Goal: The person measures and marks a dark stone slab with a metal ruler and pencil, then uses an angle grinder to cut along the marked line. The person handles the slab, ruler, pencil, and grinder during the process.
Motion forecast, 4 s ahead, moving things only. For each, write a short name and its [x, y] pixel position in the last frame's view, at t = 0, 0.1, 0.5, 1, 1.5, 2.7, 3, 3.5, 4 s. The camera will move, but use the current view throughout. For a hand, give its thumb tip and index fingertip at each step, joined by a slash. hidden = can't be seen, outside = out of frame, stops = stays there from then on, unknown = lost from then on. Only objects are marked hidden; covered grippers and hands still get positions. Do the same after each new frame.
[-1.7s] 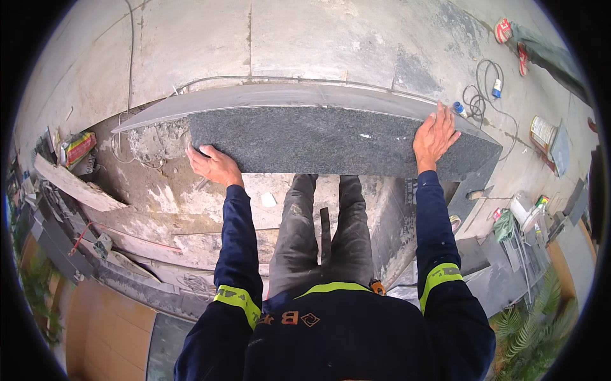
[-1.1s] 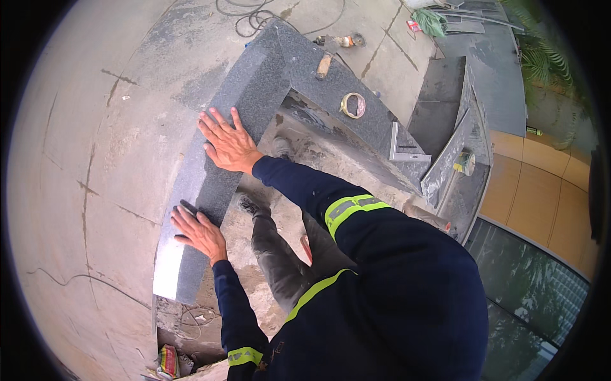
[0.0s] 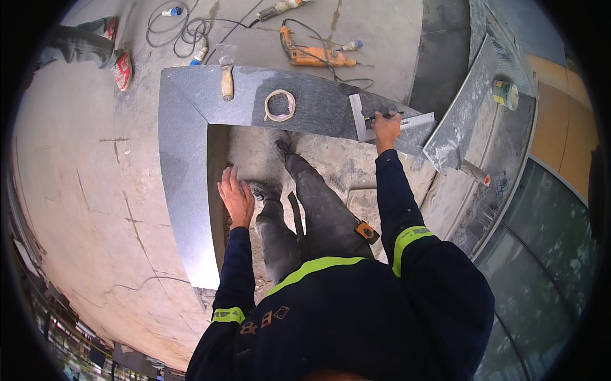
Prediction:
metal L-square ruler: [374, 130] [373, 130] [378, 131] [381, 130] [392, 123] [240, 271] [251, 298] [231, 312] [228, 341]
black pencil: [384, 115] [385, 115] [383, 114] [400, 100] [362, 110] hidden hidden hidden hidden
roll of masking tape: [280, 105] [280, 105] [280, 105] [275, 104] [240, 237] [242, 340] [226, 349] [179, 346] [137, 333]
left hand: [243, 182]/[234, 166] [260, 185]/[253, 168] [258, 163]/[252, 148] [277, 121]/[276, 114] [250, 240]/[244, 237] [248, 341]/[245, 339] [229, 350]/[230, 347] [183, 348]/[181, 344] [140, 335]/[136, 330]
right hand: [375, 111]/[387, 110] [375, 112]/[388, 109] [380, 111]/[397, 109] [394, 95]/[396, 100] [356, 120]/[373, 113] [222, 272]/[222, 265] [224, 294]/[229, 288] [206, 306]/[212, 303] [202, 329]/[213, 327]

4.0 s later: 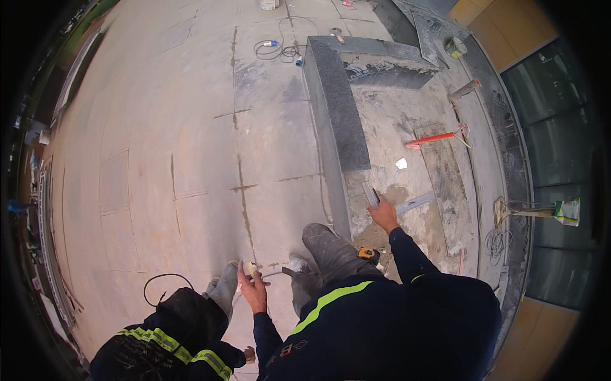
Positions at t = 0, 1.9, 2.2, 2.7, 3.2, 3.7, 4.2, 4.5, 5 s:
dark grey stone slab: [341, 100] [336, 101] [334, 103] [336, 105] [334, 105] [334, 106] [324, 104] [316, 102] [318, 103]
metal L-square ruler: [403, 207] [352, 69] stops
roll of masking tape: [250, 271] [298, 50] [297, 49] [300, 49] [301, 44] [302, 43] [302, 38] [301, 39] [310, 31]
left hand: [256, 274]/[250, 265] [305, 46]/[305, 49] [305, 46]/[304, 49] [305, 46]/[306, 49] [308, 41]/[306, 45] [308, 41]/[307, 44] [308, 35]/[306, 39] [307, 36]/[305, 40] [318, 37]/[316, 32]
right hand: [368, 207]/[378, 202] [348, 68]/[350, 75] [349, 70]/[351, 77] [351, 70]/[353, 78] [351, 71]/[351, 78] [351, 70]/[351, 78] [348, 68]/[348, 74] stops

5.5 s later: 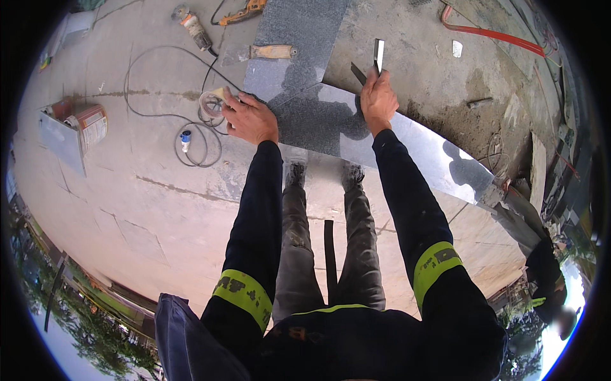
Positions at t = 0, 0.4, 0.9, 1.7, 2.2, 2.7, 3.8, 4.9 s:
dark grey stone slab: [355, 129] [378, 120] [378, 120] [378, 120] [378, 120] [417, 125] [422, 147] [422, 147]
metal L-square ruler: [378, 57] [443, 164] [416, 221] [433, 246] [448, 266] [477, 200] [479, 250] [451, 157]
black pencil: hidden [476, 206] hidden hidden hidden hidden [456, 278] [422, 190]
roll of masking tape: [215, 103] [187, 145] [279, 152] [273, 136] [371, 143] [438, 114] [450, 118] [443, 144]
left hand: [242, 95]/[225, 90] [211, 137]/[199, 130] [300, 143]/[290, 143] [296, 145]/[280, 139] [368, 165]/[371, 151] [437, 131]/[431, 110] [442, 137]/[446, 126] [447, 167]/[445, 143]
right hand: [373, 70]/[378, 77] [466, 186]/[464, 185] [386, 234]/[396, 227] [406, 261]/[409, 261] [450, 259]/[445, 258] [475, 194]/[472, 198] [463, 282]/[470, 272] [409, 190]/[412, 184]

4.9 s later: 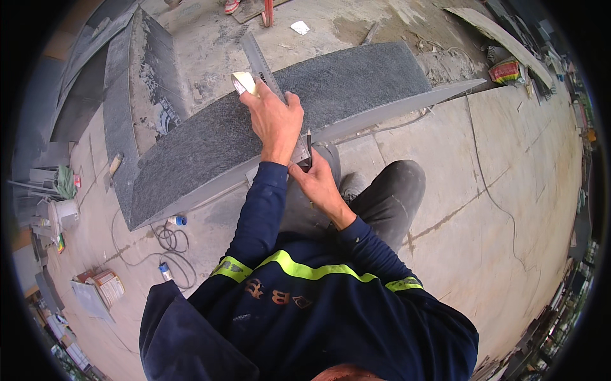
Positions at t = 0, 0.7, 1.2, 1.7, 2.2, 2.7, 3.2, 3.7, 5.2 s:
metal L-square ruler: [267, 81] [285, 105] [277, 98] [277, 98] [277, 98] [277, 98] [277, 98] [243, 123] [225, 109]
black pencil: [309, 148] [323, 160] [318, 141] [264, 156] [289, 131] [288, 128] [315, 161] [267, 169] [330, 165]
roll of masking tape: [244, 85] [201, 111] [228, 120] [243, 128] [241, 144] [237, 144] [265, 145] [162, 161] [316, 150]
left hand: [289, 91]/[257, 82] [211, 129]/[205, 112] [219, 127]/[221, 112] [238, 146]/[237, 124] [250, 164]/[243, 146] [247, 162]/[242, 149] [258, 157]/[255, 150] [165, 171]/[162, 169] [299, 122]/[298, 125]
right hand: [283, 163]/[290, 154] [310, 140]/[312, 148] [292, 154]/[292, 143] [251, 159]/[247, 141] [259, 139]/[260, 138] [260, 137]/[264, 135] [280, 176]/[294, 149] [243, 163]/[250, 166] [320, 181]/[326, 160]

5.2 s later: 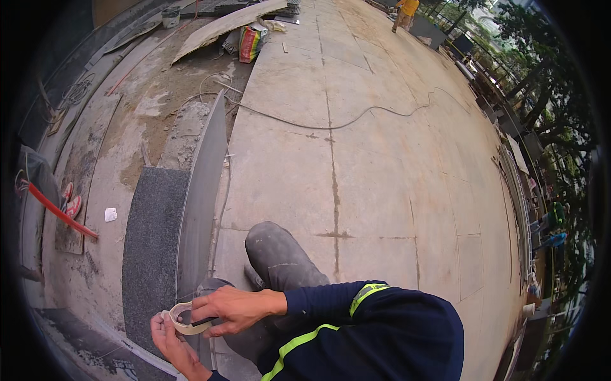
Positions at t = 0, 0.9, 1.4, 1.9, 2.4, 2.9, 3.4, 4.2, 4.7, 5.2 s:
black pencil: [202, 321] [222, 293] [216, 291] [217, 292] [217, 295] [219, 292] [218, 291] [191, 278] [200, 288] [225, 243]
roll of masking tape: [190, 318] [214, 302] [208, 298] [207, 298] [204, 299] [204, 296] [205, 296] [197, 295] [220, 321] [204, 263]
left hand: [165, 314]/[168, 314] [119, 286]/[118, 288] [121, 277]/[122, 281] [121, 276]/[121, 281] [121, 276]/[121, 281] [121, 278]/[122, 283] [119, 278]/[120, 282] [171, 295]/[148, 284] [180, 294]/[150, 286] [130, 273]/[127, 282]
right hand: [212, 335]/[198, 321] [212, 317]/[223, 313] [205, 308]/[217, 305] [203, 307]/[214, 305] [204, 309]/[212, 306] [205, 306]/[212, 302] [206, 305]/[217, 304] [186, 297]/[190, 292] [196, 310]/[202, 312] [202, 259]/[204, 243]

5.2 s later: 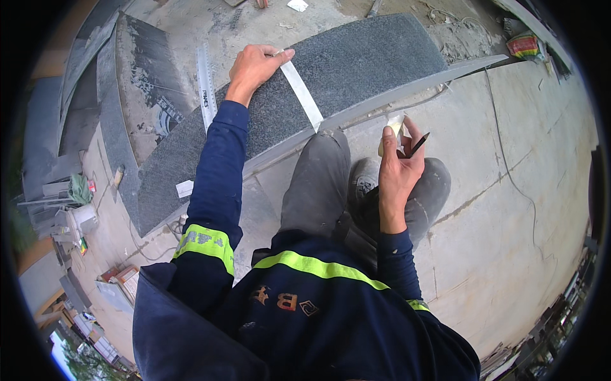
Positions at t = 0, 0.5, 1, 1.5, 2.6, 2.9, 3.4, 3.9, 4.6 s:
metal L-square ruler: [208, 112] [208, 112] [208, 112] [208, 112] [218, 135] [280, 106] [289, 97] [288, 96] [292, 99]
black pencil: [418, 146] [392, 51] [451, 28] [394, 45] [257, 164] [312, 165] [322, 162] stops
roll of masking tape: [392, 136] [402, 55] [439, 25] [374, 44] [142, 201] stops
left hand: [292, 54]/[274, 57] [319, 126]/[307, 79] [321, 120]/[304, 75] [280, 44]/[282, 41] [209, 193]/[193, 170] [271, 178]/[259, 157] [275, 60]/[251, 56] stops
right hand: [388, 129]/[400, 120] [383, 62]/[392, 45] [433, 31]/[442, 24] [374, 53]/[386, 35] [245, 174]/[255, 153] [283, 159]/[283, 152] [313, 137]/[300, 148] [307, 139]/[297, 152] [308, 141]/[300, 157]

